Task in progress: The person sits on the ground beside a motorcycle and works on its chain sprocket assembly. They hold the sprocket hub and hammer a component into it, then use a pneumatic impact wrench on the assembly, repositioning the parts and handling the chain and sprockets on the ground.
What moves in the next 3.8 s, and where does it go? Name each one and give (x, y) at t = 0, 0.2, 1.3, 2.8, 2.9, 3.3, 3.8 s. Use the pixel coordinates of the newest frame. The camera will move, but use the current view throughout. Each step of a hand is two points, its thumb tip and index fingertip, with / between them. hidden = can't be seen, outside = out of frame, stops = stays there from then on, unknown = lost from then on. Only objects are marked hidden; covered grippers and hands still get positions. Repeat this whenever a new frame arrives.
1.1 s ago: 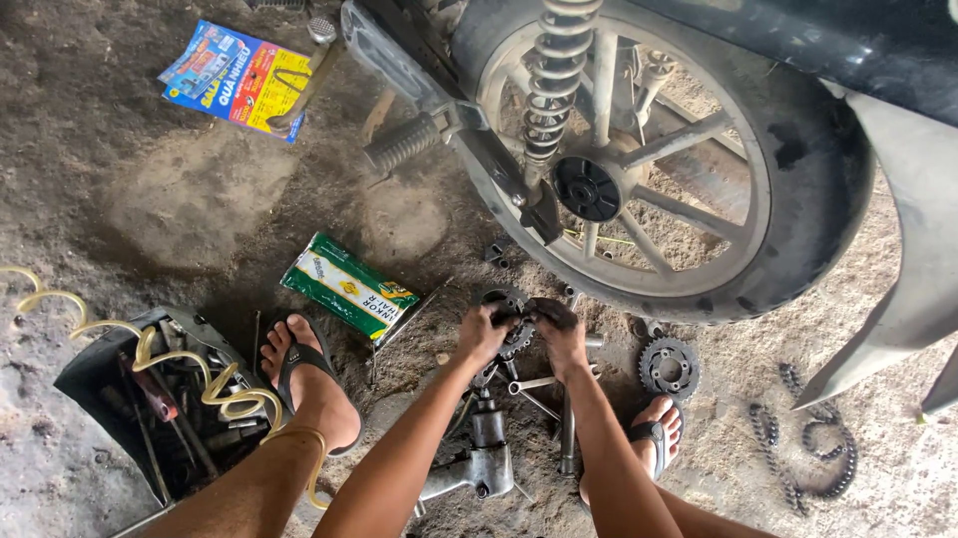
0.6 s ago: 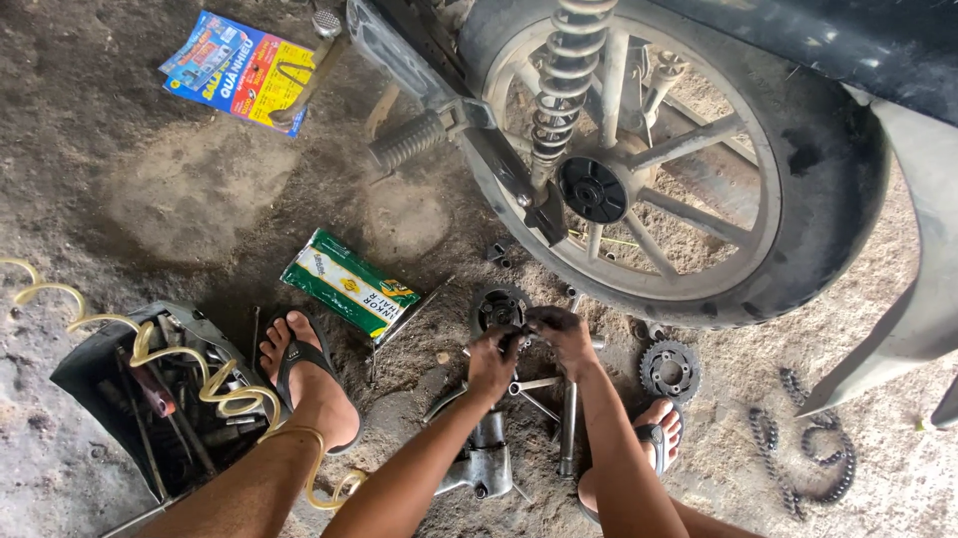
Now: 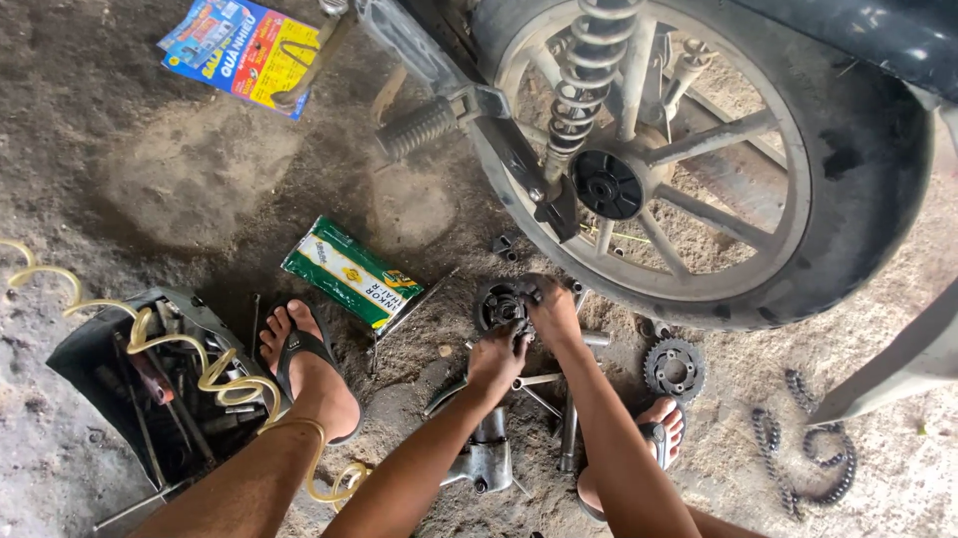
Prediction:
left hand: (522, 339)/(520, 323) (500, 308)/(499, 312) (463, 285)/(462, 279) (460, 319)/(450, 303) (460, 318)/(451, 301) (481, 305)/(456, 289) (501, 297)/(484, 295)
right hand: (520, 296)/(519, 286) (520, 296)/(520, 286) (537, 337)/(545, 323) (573, 365)/(580, 358) (565, 373)/(573, 366) (501, 399)/(494, 379) (556, 352)/(556, 342)

